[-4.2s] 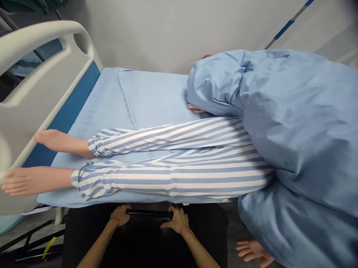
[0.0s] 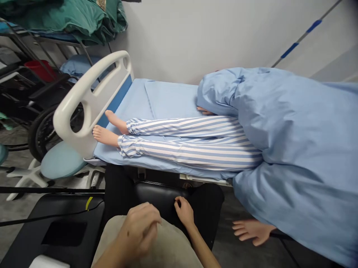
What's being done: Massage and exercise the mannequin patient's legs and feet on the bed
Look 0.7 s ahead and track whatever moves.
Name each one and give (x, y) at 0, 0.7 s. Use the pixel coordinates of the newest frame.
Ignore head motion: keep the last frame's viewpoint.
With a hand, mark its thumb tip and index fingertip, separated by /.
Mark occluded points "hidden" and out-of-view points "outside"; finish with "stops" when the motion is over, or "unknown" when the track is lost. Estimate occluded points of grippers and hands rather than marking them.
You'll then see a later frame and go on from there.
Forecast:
left hand: (154, 210)/(157, 209) (98, 219)/(100, 217)

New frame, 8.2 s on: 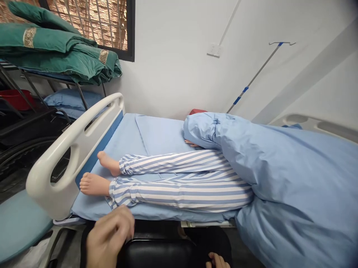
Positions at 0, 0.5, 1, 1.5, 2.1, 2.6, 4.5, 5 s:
left hand: (128, 212)/(131, 217) (132, 180)/(131, 186) (129, 183)/(130, 183) (132, 165)/(130, 175) (135, 177)/(136, 180) (138, 175)/(138, 180) unknown

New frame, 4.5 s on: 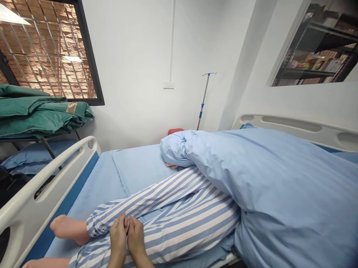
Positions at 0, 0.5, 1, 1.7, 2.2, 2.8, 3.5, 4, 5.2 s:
right hand: (132, 216)/(127, 230) (130, 214)/(128, 227) (136, 218)/(131, 230) (132, 219)/(135, 213) (146, 216)/(143, 226) (156, 208)/(154, 219) (155, 214)/(153, 224) (162, 207)/(162, 218) (173, 206)/(171, 216)

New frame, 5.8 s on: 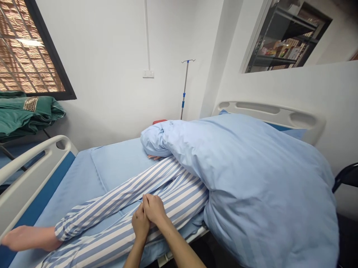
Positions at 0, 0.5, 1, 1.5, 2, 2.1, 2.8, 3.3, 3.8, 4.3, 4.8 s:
mannequin leg in striped pajamas: (119, 238) (123, 235) (125, 232) (125, 233) (128, 230) (129, 229) (128, 228) (132, 226) (133, 225) (135, 226) (139, 224)
left hand: (145, 206)/(148, 208) (148, 204)/(149, 212) (155, 196)/(157, 204) (156, 198)/(159, 205) (162, 191)/(165, 198) (163, 188)/(165, 196) (164, 193)/(168, 199) (169, 184)/(171, 192) (171, 188)/(174, 194) (172, 188)/(176, 195) (180, 178)/(182, 187)
right hand: (145, 194)/(145, 204) (151, 197)/(149, 206) (158, 192)/(158, 201) (159, 191)/(159, 201) (164, 189)/(164, 197) (165, 188)/(164, 197) (167, 186)/(167, 195) (172, 184)/(171, 192) (174, 181)/(174, 191) (176, 182)/(175, 191) (184, 178)/(182, 186)

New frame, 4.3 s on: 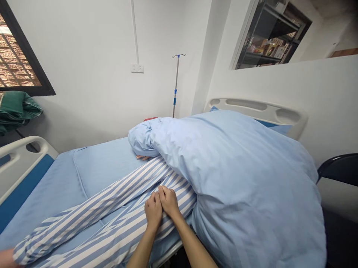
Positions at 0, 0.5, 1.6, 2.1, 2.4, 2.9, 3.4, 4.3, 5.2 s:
mannequin leg in striped pajamas: (109, 243) (113, 242) (101, 255) (100, 257) (95, 259) outside outside (99, 254) (97, 258)
left hand: (157, 193)/(160, 201) (165, 182)/(167, 192) (154, 194)/(156, 206) (33, 259)/outside outside outside outside outside/(47, 259) (47, 256)/(58, 253)
right hand: (160, 187)/(159, 196) (169, 182)/(167, 190) (175, 180)/(175, 187) (174, 181)/(175, 187) (168, 182)/(170, 188) outside outside (31, 263)/outside (50, 243)/(47, 258)

